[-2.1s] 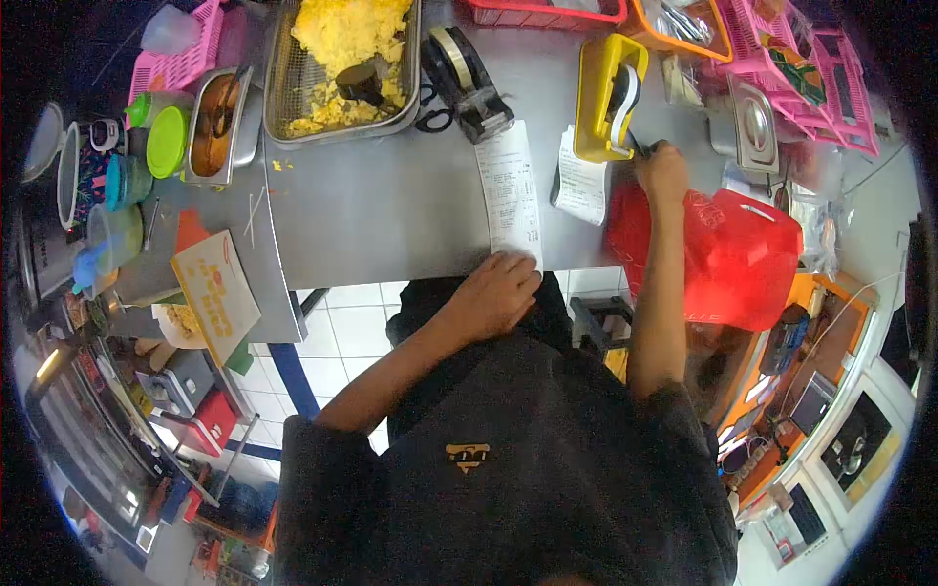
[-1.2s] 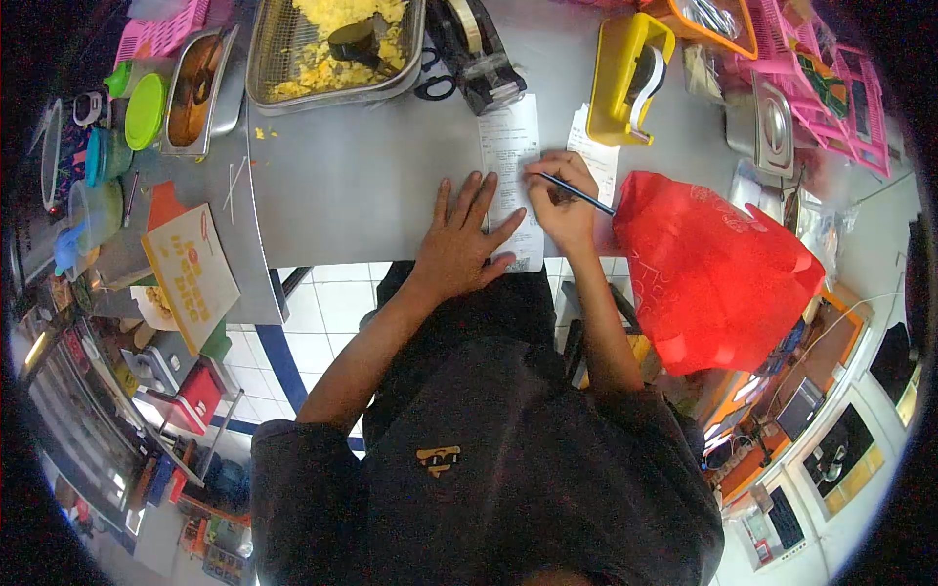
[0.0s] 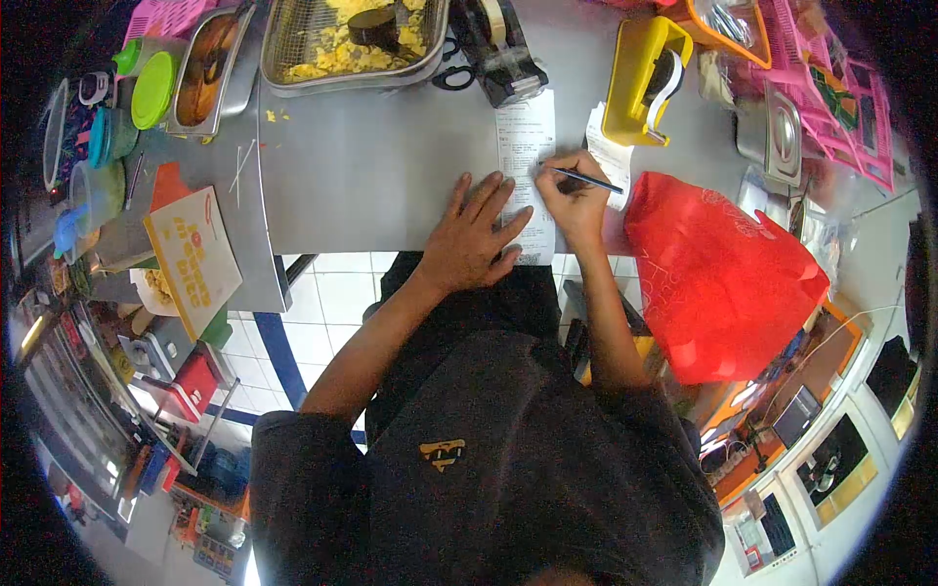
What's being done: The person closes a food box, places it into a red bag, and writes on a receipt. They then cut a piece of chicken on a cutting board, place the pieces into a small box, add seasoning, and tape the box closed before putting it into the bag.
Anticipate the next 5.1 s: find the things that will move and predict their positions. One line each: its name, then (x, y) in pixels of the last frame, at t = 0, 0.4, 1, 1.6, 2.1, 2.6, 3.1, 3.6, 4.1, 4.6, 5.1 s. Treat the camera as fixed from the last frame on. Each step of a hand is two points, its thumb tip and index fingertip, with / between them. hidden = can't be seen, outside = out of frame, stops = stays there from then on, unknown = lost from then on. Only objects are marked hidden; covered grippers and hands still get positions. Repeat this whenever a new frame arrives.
dark blue pen: (583, 179) (584, 180) (584, 181) (583, 211) (582, 214) (581, 215) (583, 216) (568, 130) stops
left hand: (516, 245)/(528, 208) (511, 241)/(523, 203) (510, 240)/(517, 206) (510, 241)/(517, 206) (511, 243)/(515, 206) (510, 241)/(518, 205) (510, 242)/(516, 205) (496, 267)/(503, 230) (499, 296)/(501, 259) (394, 343)/(389, 343) (375, 338)/(378, 334)
right hand: (543, 167)/(553, 168) (543, 169)/(552, 170) (541, 174)/(551, 174) (544, 197)/(553, 197) (545, 201)/(552, 200) (545, 203)/(552, 201) (546, 205)/(555, 203) (567, 160)/(586, 156) (552, 231)/(567, 209) (542, 255)/(549, 224) (544, 251)/(558, 217)

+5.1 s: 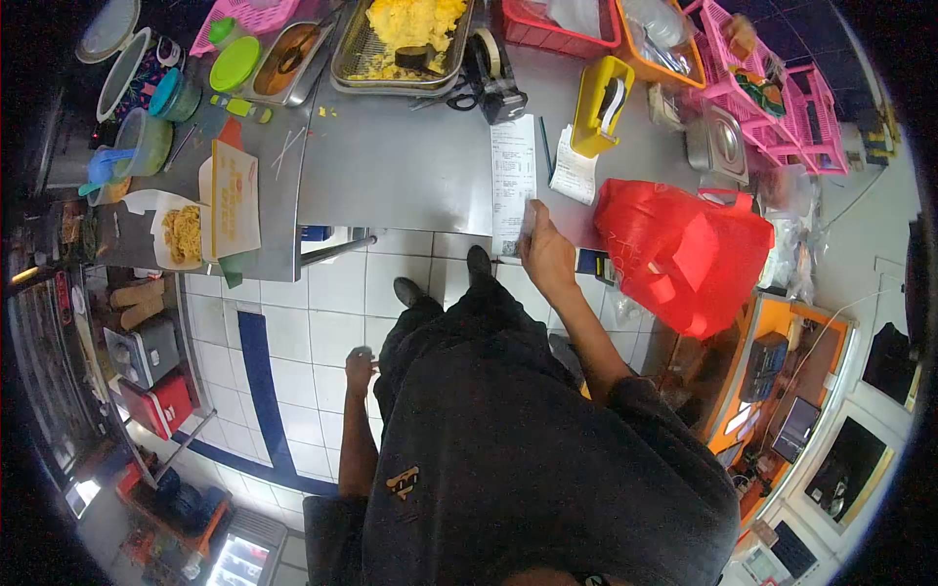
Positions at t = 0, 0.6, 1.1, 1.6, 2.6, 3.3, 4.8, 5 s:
clear plastic glove: hidden outside outside outside outside (782, 260) (170, 380) (122, 402)
left hand: (366, 346)/(370, 345) (369, 392)/(367, 395) (368, 302)/(370, 301) (465, 91)/(465, 94) outside (759, 250)/(763, 249) (187, 377)/(184, 371) (124, 394)/(124, 393)
right hand: (527, 231)/(537, 201) (523, 92)/(530, 95) (592, 8)/(597, 12) outside outside (765, 246)/(771, 234) (141, 340)/(146, 329) (103, 341)/(112, 337)

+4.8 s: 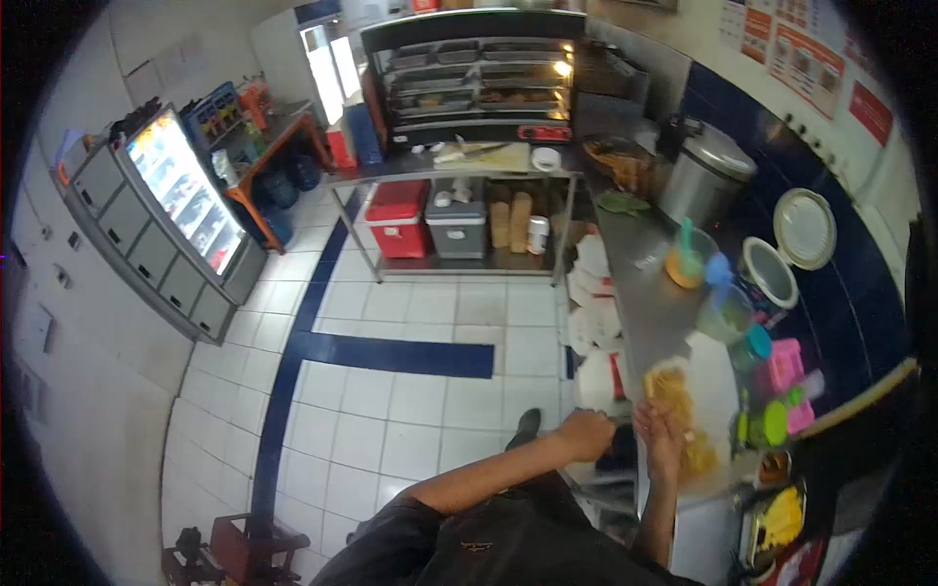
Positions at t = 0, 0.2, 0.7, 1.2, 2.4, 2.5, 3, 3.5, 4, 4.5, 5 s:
clear plastic glove: (604, 428) (530, 287) hidden hidden hidden hidden hidden (472, 150) (486, 111) hidden hidden
small brown paper box: hidden hidden hidden outside (404, 52) (401, 58) (413, 150) stops
sliding glass door of food warmer: (525, 88) (525, 88) (525, 88) (525, 88) (525, 88) (525, 88) (525, 88) (525, 88) (525, 88) (520, 80) (437, 91)
left hand: (600, 445)/(599, 436) (538, 290)/(532, 282) (469, 156)/(464, 151) outside outside (397, 37)/(393, 39) (420, 141)/(417, 137) (471, 141)/(469, 141) (487, 112)/(486, 113) (508, 113)/(509, 112) (471, 147)/(469, 143)
right hand: (655, 407)/(650, 400) (595, 272)/(584, 275) (509, 167)/(502, 170) (498, 18)/(501, 14) (458, 2)/outside (479, 27)/(487, 19) (477, 156)/(472, 161) (472, 153)/(466, 154) (493, 110)/(481, 114) (546, 74)/(556, 76) (536, 74)/(541, 71)

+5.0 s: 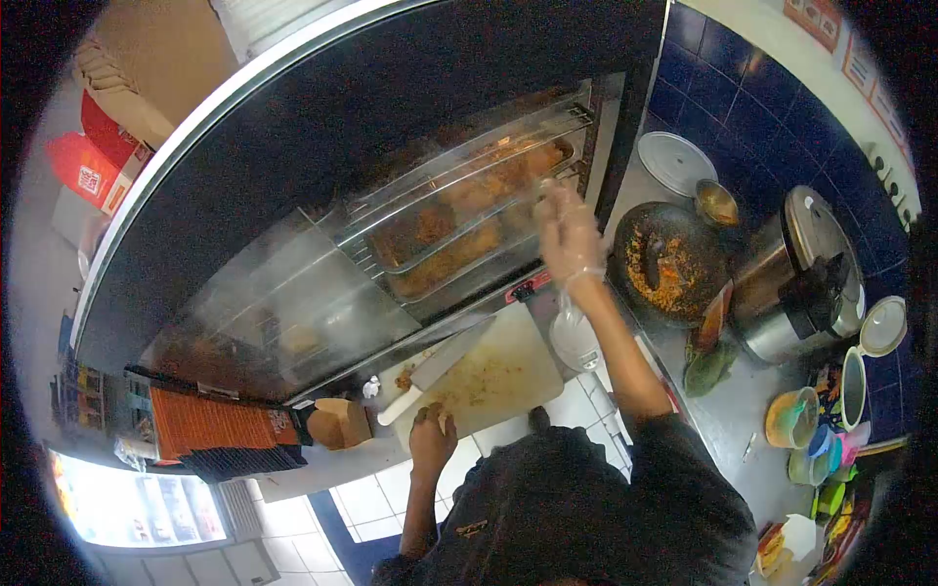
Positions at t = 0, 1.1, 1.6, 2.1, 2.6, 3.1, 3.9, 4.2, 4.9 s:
white-handled kitchen knife: (434, 369) (425, 373) (429, 371) (445, 383) (457, 400) (473, 381) (481, 363) (481, 369) (489, 367)
fried chicken piece: hidden hidden hidden (512, 319) (497, 373) stops
left hand: (451, 415)/(440, 403) (429, 407)/(412, 392) (419, 403)/(407, 385) (435, 426)/(420, 417) (449, 447)/(446, 449) (464, 425)/(453, 427) (469, 403)/(456, 401) (468, 416)/(455, 414) (477, 413)/(463, 411)
right hand: (544, 206)/(548, 184) (529, 69)/(535, 51) (543, 85)/(550, 68) (514, 317)/(514, 305) (519, 384)/(519, 355) (499, 388)/(498, 363) (497, 390)/(495, 369) (497, 385)/(496, 368) (505, 389)/(505, 372)

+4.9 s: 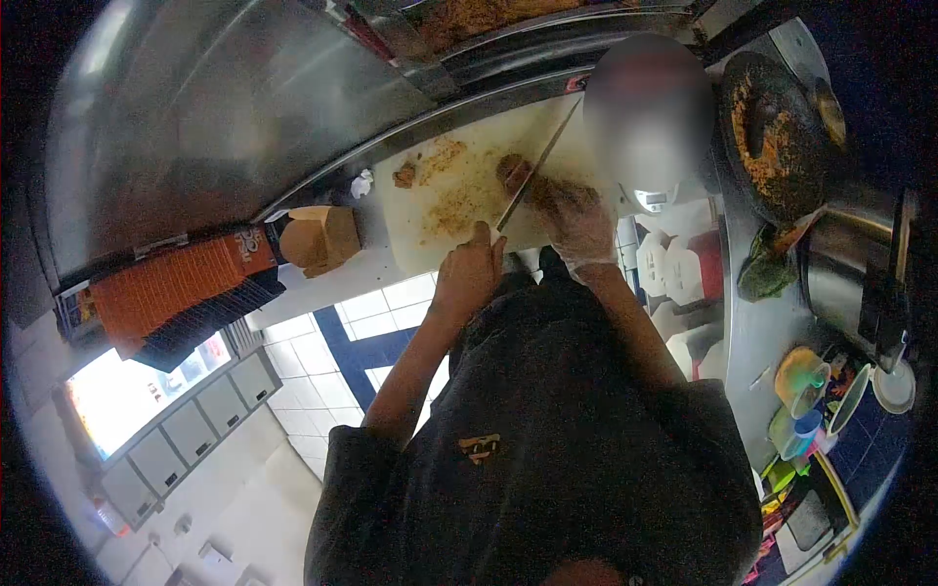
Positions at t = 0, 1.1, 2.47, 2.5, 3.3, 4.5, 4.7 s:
white-handled kitchen knife: (529, 179) (546, 185) (479, 248) (480, 248) (520, 247) (515, 227) (515, 230)
fried chicken piece: (528, 185) (532, 185) (528, 187) (528, 185) (507, 192) stops
left hand: (501, 239)/(482, 233) (521, 237)/(500, 228) (493, 312)/(487, 318) (496, 311)/(490, 318) (536, 286)/(524, 299) (534, 266)/(522, 276) (535, 275)/(520, 283)
right hand: (544, 211)/(547, 186) (547, 212)/(557, 184) (555, 211)/(498, 167) (554, 211)/(498, 165) (534, 157)/(490, 140) (513, 205)/(486, 148) (523, 218)/(487, 148)

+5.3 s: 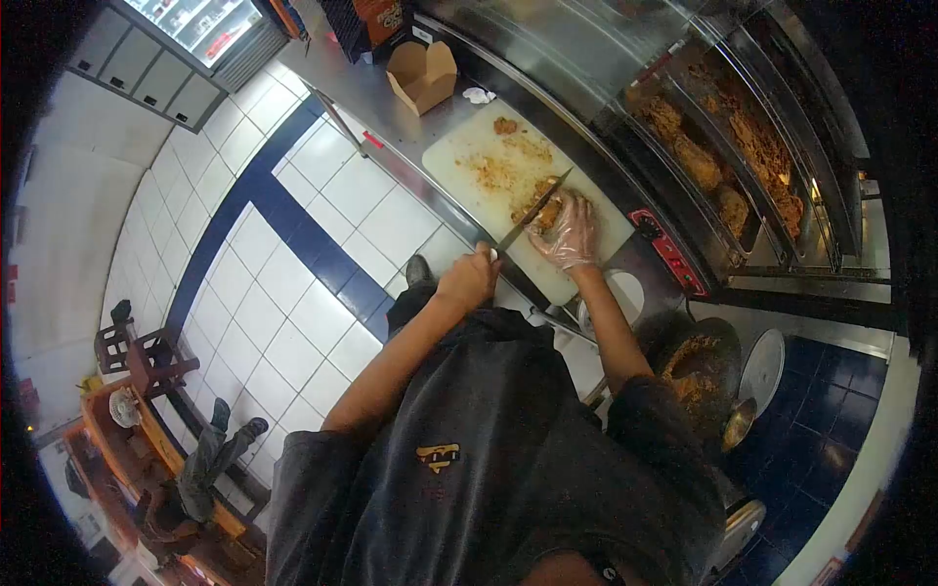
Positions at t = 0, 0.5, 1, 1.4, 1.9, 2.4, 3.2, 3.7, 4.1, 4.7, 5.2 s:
white-handled kitchen knife: (525, 223) (524, 219) (480, 220) (474, 213) (478, 206) (468, 213) (535, 187) (521, 193) stops
fried chicken piece: (539, 207) (543, 202) (538, 201) (538, 208) (553, 192) (438, 53) (412, 63) stops
left hand: (498, 258)/(480, 251) (492, 260)/(476, 251) (456, 264)/(440, 269) (455, 255)/(440, 261) (455, 246)/(439, 246) (438, 231)/(425, 227) (466, 174)/(474, 157) (330, 157)/(341, 152) (331, 138)/(337, 139) (420, 117)/(431, 113) (506, 173)/(507, 172)
right hand: (537, 225)/(565, 184) (555, 205)/(570, 187) (566, 186)/(571, 172) (513, 212)/(537, 182) (543, 186)/(551, 181) (431, 26)/(435, 38) (366, 67)/(369, 68) (343, 99)/(349, 96) (355, 104)/(363, 98) (432, 141)/(436, 146) (473, 208)/(484, 207)

